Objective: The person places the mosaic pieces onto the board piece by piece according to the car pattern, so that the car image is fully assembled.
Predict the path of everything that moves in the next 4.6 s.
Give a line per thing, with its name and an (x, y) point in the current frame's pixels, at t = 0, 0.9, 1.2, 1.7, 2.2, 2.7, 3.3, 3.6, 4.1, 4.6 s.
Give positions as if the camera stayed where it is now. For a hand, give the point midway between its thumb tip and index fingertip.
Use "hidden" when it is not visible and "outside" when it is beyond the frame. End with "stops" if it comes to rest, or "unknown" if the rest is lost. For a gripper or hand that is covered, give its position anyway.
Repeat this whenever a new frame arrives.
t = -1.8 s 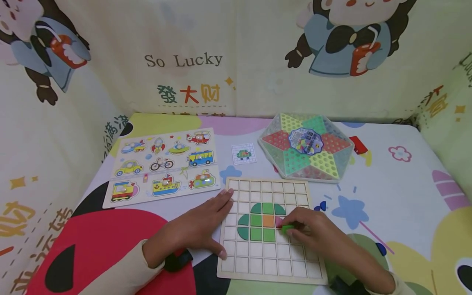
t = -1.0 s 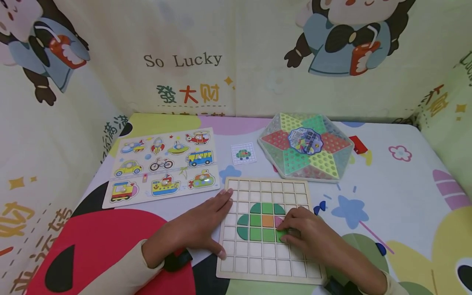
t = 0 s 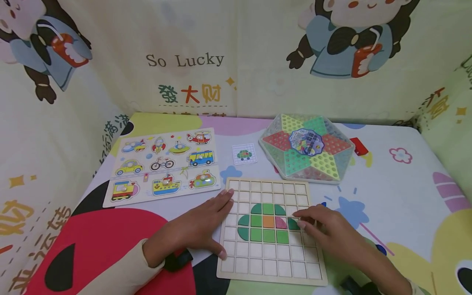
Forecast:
dark green quarter-circle tile: hidden (335, 245) (335, 245) (337, 243) (335, 234) (333, 229) (335, 220) (331, 219) (325, 218) (315, 223)
right hand: (297, 223) (332, 244) (331, 249) (332, 247) (334, 237) (335, 234) (336, 225) (333, 220) (325, 221) (313, 224)

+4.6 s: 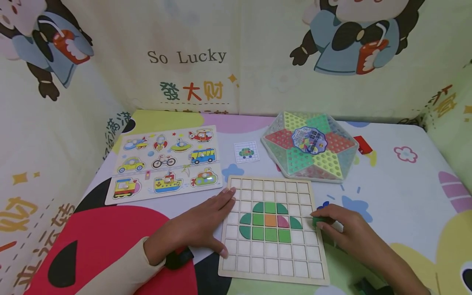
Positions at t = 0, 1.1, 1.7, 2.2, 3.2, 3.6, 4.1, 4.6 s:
dark green quarter-circle tile: (317, 222) (297, 237) stops
right hand: (315, 224) (297, 240) (294, 239) (309, 228) (331, 204) (328, 206) (325, 209) (320, 206)

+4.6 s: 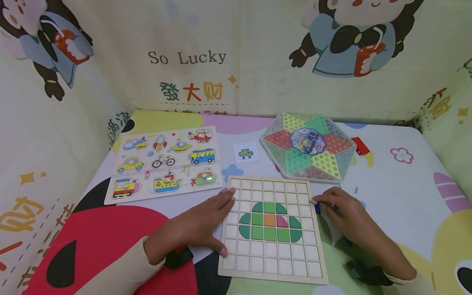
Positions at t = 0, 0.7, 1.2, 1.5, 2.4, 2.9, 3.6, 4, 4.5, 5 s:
blue semicircle tile: (319, 204) (289, 208) (270, 222) (272, 231) (282, 253) stops
right hand: (319, 206) (290, 209) (269, 225) (270, 235) (282, 258) (280, 258) (293, 240) (315, 236) (338, 237) (353, 239)

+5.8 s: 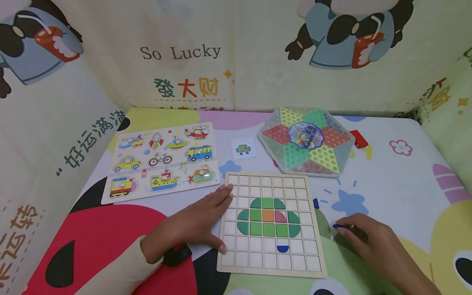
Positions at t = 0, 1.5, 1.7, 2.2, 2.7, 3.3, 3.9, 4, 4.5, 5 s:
blue semicircle tile: (336, 226) (273, 246) (275, 246) (272, 246) (277, 243) (281, 243) stops
right hand: (340, 232) (274, 250) (276, 250) (275, 249) (279, 246) stops

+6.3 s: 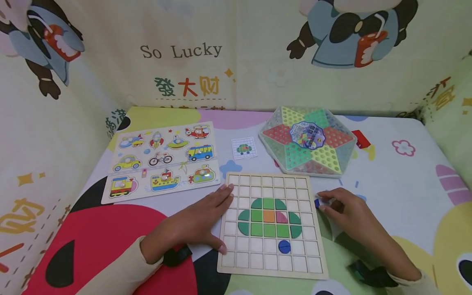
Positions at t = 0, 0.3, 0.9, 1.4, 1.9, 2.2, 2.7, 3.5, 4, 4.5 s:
blue semicircle tile: (317, 203) (317, 203) (317, 203) (317, 203) (317, 199) (311, 201) (290, 209) (256, 241) (253, 250) (252, 247)
right hand: (320, 203) (318, 205) (320, 206) (316, 206) (317, 201) (312, 203) (289, 211) (253, 245) (251, 255) (251, 253)

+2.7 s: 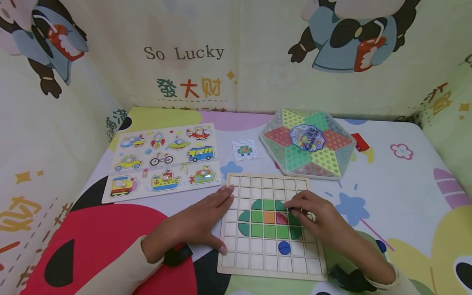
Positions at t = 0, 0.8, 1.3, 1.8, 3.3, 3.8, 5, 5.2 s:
blue semicircle tile: (291, 210) (257, 242) (254, 251) (253, 248) (257, 249) stops
right hand: (290, 212) (254, 245) (251, 255) (251, 253) (276, 234) (307, 231) (368, 244) (380, 242)

